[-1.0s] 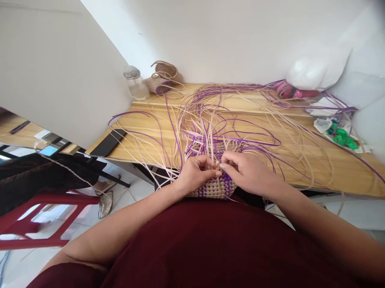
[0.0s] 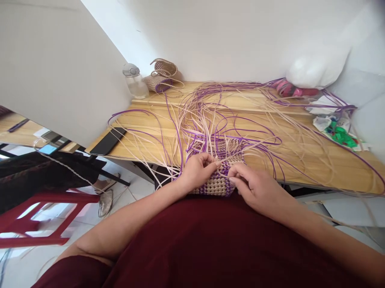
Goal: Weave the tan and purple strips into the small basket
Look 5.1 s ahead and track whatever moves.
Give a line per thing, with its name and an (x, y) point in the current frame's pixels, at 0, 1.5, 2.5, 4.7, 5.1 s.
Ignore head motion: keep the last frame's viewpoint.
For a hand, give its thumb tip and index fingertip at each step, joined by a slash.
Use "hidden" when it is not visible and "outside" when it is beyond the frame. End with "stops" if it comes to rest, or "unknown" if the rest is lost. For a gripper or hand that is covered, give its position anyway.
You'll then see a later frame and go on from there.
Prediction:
long tan weaving strip: (226, 171) (229, 129) (216, 159) (200, 158) (233, 36)
right hand: (232, 177)/(228, 179) (232, 126)/(230, 128) (223, 159)/(217, 159) (208, 155)/(203, 159) outside

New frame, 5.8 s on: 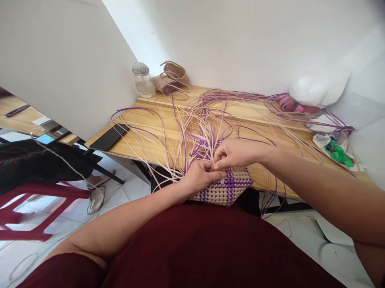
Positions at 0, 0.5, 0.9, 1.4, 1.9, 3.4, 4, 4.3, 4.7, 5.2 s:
long tan weaving strip: (214, 162) (217, 158) (227, 104) (205, 162) (202, 158) (228, 188) (228, 189) (230, 181) (220, 167) (218, 146)
left hand: (229, 174)/(217, 179) (228, 174)/(219, 179) (229, 174)/(217, 178) (228, 175)/(223, 174) (221, 165)/(219, 169) (223, 178)/(220, 182) (228, 176)/(223, 181) (229, 175)/(224, 177) (229, 176)/(224, 179) (227, 169)/(224, 176)
right hand: (218, 166)/(224, 167) (221, 163)/(226, 169) (224, 107)/(222, 111) (213, 164)/(211, 170) (208, 159)/(204, 163) (232, 195)/(238, 202) (232, 197)/(235, 204) (236, 172)/(227, 173) (225, 166)/(229, 167) (229, 146)/(218, 146)

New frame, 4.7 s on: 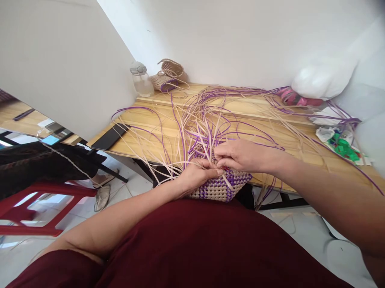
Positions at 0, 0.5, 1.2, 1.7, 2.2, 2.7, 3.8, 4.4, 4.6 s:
long tan weaving strip: (217, 162) (215, 142) (216, 157) (255, 135) (213, 153) (224, 138) (222, 174) (224, 174) (214, 162)
left hand: (225, 171)/(220, 174) (222, 164)/(220, 171) (222, 186)/(221, 164) (223, 171)/(217, 171) (225, 168)/(215, 170) (223, 176)/(217, 171) (225, 174)/(218, 175) (222, 175)/(216, 175) (226, 177)/(219, 177)
right hand: (222, 161)/(225, 162) (225, 141)/(215, 142) (221, 155)/(220, 158) (259, 131)/(263, 138) (222, 157)/(212, 151) (231, 146)/(218, 142) (225, 182)/(213, 161) (228, 168)/(231, 174) (214, 161)/(216, 165)

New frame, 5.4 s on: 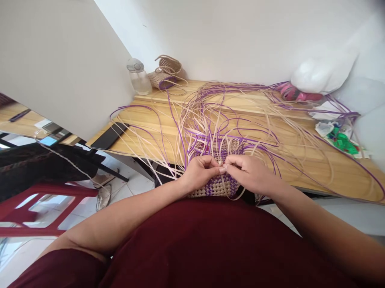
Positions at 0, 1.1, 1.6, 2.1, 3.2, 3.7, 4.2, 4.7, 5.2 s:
long tan weaving strip: (223, 166) (229, 167) (221, 163) hidden (222, 164) (207, 161) (204, 161) (202, 160) (200, 160)
left hand: (229, 172)/(218, 172) (226, 168)/(218, 168) (226, 170)/(217, 170) (227, 167)/(219, 171) (229, 171)/(219, 171) (229, 172)/(221, 172) (229, 170)/(220, 172) (228, 171)/(221, 172) (227, 172)/(226, 164)
right hand: (227, 166)/(235, 175) (237, 174)/(232, 170) (227, 160)/(226, 166) unknown

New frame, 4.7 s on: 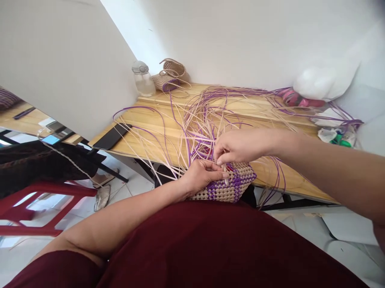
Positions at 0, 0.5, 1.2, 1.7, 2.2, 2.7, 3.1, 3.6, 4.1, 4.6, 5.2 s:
tan and purple woven basket in progress: (224, 178) (223, 178) (218, 176) stops
long tan weaving strip: (205, 164) (202, 164) (217, 163) (222, 175) (227, 175) (227, 173) (224, 166) (222, 165) (222, 163) (229, 178) (229, 181)
left hand: (231, 175)/(224, 176) (230, 177)/(229, 169) (224, 173)/(221, 174) (222, 172)/(219, 173) (223, 171)/(220, 173) (224, 170)/(221, 174) (224, 169)/(224, 171) (225, 173)/(225, 174) (223, 173)/(223, 176) (222, 174)/(222, 175) (222, 172)/(216, 173)

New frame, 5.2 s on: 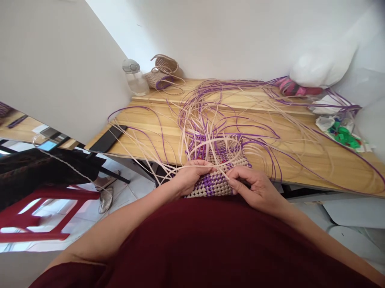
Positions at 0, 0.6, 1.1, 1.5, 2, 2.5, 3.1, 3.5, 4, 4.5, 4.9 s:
long tan weaving strip: (226, 176) (225, 175) (226, 177) (221, 156) (216, 124) (190, 143) (225, 143) (218, 151) (210, 160) (226, 151) (220, 154)
left hand: (219, 167)/(213, 169) (220, 163)/(217, 165) (225, 164)/(221, 170) (226, 165)/(220, 170) (226, 170)/(220, 171) (201, 124)/(200, 137) (209, 168)/(204, 168) (213, 179)/(210, 171) (215, 183)/(213, 171) (210, 184)/(210, 175) (206, 169)/(209, 173)
right hand: (230, 181)/(233, 189) (229, 180)/(231, 188) (229, 179)/(234, 188) (219, 159)/(220, 163) (215, 121)/(220, 128) (214, 169)/(212, 168) (230, 126)/(233, 134) unknown

